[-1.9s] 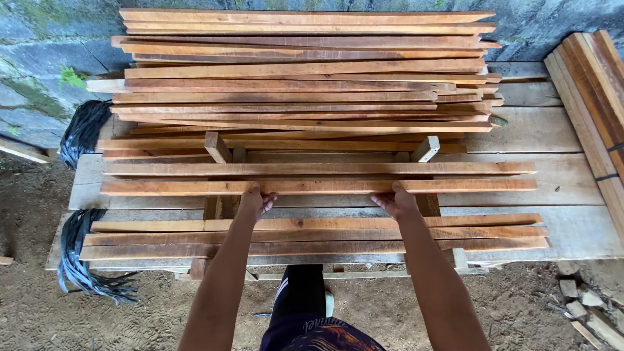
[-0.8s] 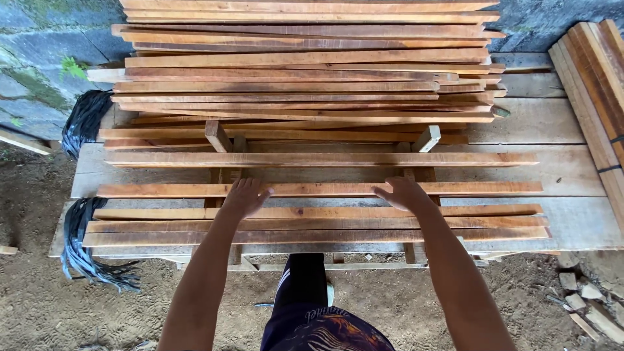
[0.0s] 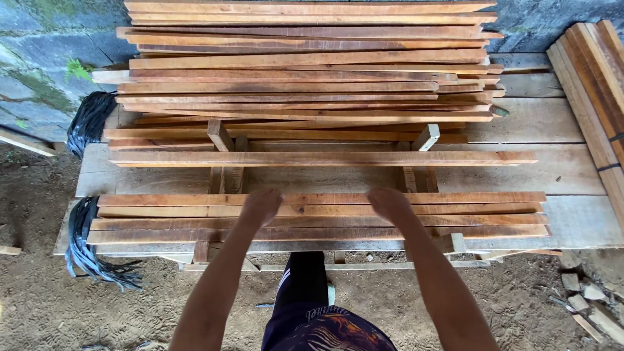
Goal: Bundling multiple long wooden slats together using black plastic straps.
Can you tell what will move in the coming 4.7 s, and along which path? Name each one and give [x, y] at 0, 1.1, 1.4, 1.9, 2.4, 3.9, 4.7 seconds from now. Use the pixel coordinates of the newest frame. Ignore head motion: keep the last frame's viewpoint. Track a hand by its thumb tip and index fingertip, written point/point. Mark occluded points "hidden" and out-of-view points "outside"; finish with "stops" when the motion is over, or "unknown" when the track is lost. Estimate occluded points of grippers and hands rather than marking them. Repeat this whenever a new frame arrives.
long pale orange wooden slat: [323, 159] [319, 170] [321, 174] [322, 189] [317, 189] [321, 203] [321, 203]
left hand: [282, 199]/[276, 201] [267, 177]/[267, 164] [268, 181]/[265, 169] [275, 187]/[264, 189] [272, 192]/[266, 184] [276, 191]/[271, 194] [200, 239]/[199, 215]
right hand: [368, 197]/[373, 199] [378, 178]/[379, 163] [378, 180]/[379, 167] [377, 187]/[381, 189] [373, 195]/[383, 182] [366, 202]/[381, 189] [276, 246]/[299, 220]

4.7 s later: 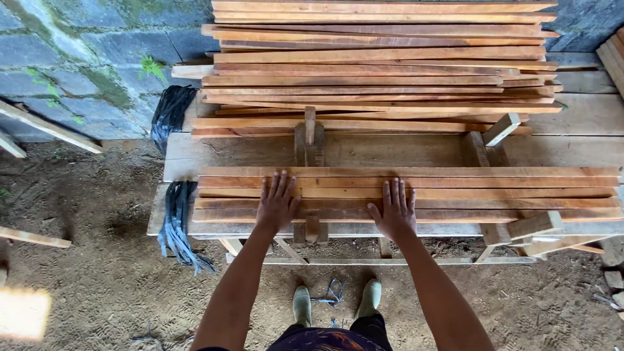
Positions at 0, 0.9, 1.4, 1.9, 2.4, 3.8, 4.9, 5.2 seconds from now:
black plastic strap: hidden hidden hidden hidden [174, 208] [286, 185] [366, 158] [366, 153]
left hand: [301, 197]/[295, 178] [261, 211]/[258, 192] [250, 198]/[252, 194] [182, 202]/[180, 196] [166, 207]/[174, 202] [285, 194]/[291, 183] [362, 178]/[367, 171] [373, 237]/[375, 240]
right hand: [368, 203]/[386, 181] [343, 181]/[360, 164] [344, 179]/[361, 161] [344, 178]/[360, 161] [346, 178]/[362, 161] [344, 182]/[356, 163] [365, 165]/[364, 160] [367, 158]/[374, 169]

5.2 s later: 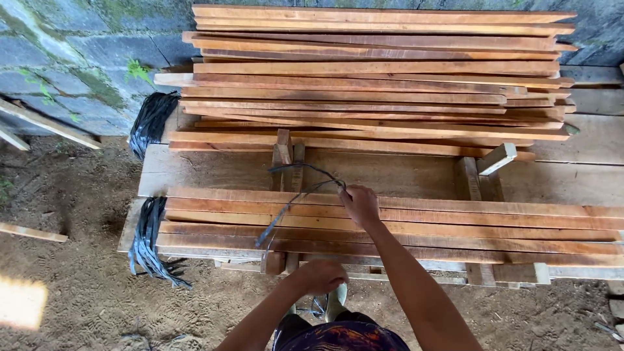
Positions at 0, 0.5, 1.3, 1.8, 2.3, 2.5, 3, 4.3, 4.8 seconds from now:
black plastic strap: [339, 185] [338, 186] [334, 182] [338, 177] [340, 188] [340, 194] [345, 234] [333, 205] [331, 220]
left hand: [340, 280]/[342, 282] [341, 254]/[333, 254] [319, 244]/[314, 240] [344, 233]/[340, 229] [327, 260]/[327, 246] [325, 268]/[336, 254] [322, 275]/[335, 268] [326, 224]/[328, 224] [333, 200]/[332, 212]
right hand: [340, 190]/[348, 202] [339, 191]/[346, 200] [335, 191]/[341, 209] [339, 187]/[344, 202] [335, 188]/[333, 193] [337, 197]/[332, 201] [340, 234]/[335, 240] [330, 177]/[329, 176] [337, 194]/[337, 191]

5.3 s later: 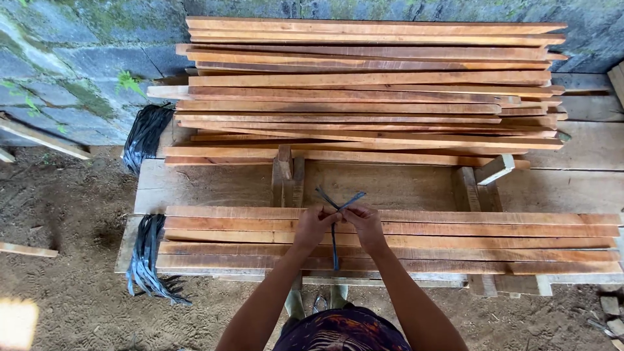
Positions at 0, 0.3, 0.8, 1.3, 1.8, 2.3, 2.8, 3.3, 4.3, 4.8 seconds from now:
black plastic strap: [333, 232] [332, 236] [332, 236] [328, 235] [330, 229] [325, 244] [322, 244] [327, 231] stops
left hand: [339, 214]/[334, 215] [337, 218]/[336, 216] [336, 232]/[331, 240] [332, 261]/[325, 267] [336, 234]/[335, 247] [329, 221]/[328, 230] [326, 212]/[331, 223] [323, 204]/[322, 215] [319, 190]/[322, 204] [314, 202]/[323, 216]
right hand: [341, 211]/[340, 209] [340, 217]/[338, 213] [329, 209]/[331, 211] [324, 219]/[326, 216] [334, 204]/[333, 203] [338, 227]/[335, 220] [339, 220]/[329, 211] [343, 218]/[338, 211] [336, 169]/[335, 182] [336, 172]/[339, 179]

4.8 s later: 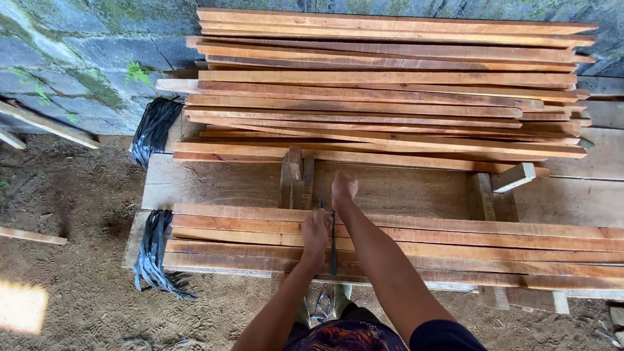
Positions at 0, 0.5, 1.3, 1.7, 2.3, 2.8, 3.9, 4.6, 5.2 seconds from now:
black plastic strap: [333, 236] [332, 220] [333, 234] [336, 238] [337, 235] [336, 228] [335, 231] stops
left hand: [319, 207]/[329, 222] [325, 217]/[335, 232] [318, 211]/[327, 216] [315, 209]/[325, 213] [315, 200]/[328, 203] [325, 201]/[328, 217] [320, 204]/[334, 208] [328, 205]/[334, 218] [331, 208]/[334, 223]
right hand: [342, 173]/[345, 179] [326, 176]/[326, 186] [322, 185]/[340, 192] [334, 193]/[331, 208] [341, 182]/[339, 188] [335, 169]/[346, 178] [331, 182]/[330, 189] [338, 176]/[338, 184] [327, 187]/[335, 191]

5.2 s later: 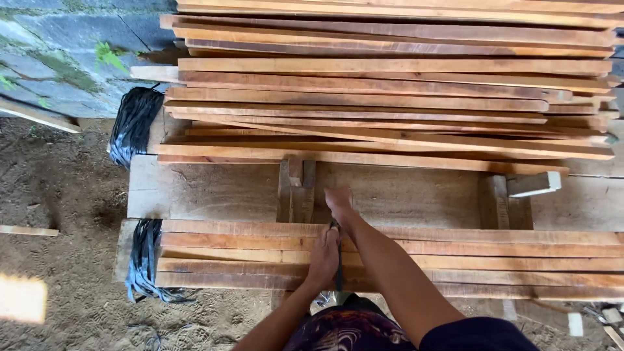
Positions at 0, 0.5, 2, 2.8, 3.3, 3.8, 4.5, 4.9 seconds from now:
left hand: [332, 227]/[336, 244] [325, 226]/[334, 248] [326, 205]/[325, 221] [335, 220]/[330, 236] [337, 214]/[343, 224] [344, 225]/[340, 218] [347, 227]/[340, 223] [348, 228]/[342, 224]
right hand: [327, 189]/[335, 192] [333, 184]/[340, 188] [355, 226]/[348, 231] [339, 247]/[340, 228] [346, 242]/[343, 232] [357, 222]/[349, 236] [337, 210]/[338, 193] [350, 239]/[346, 230]

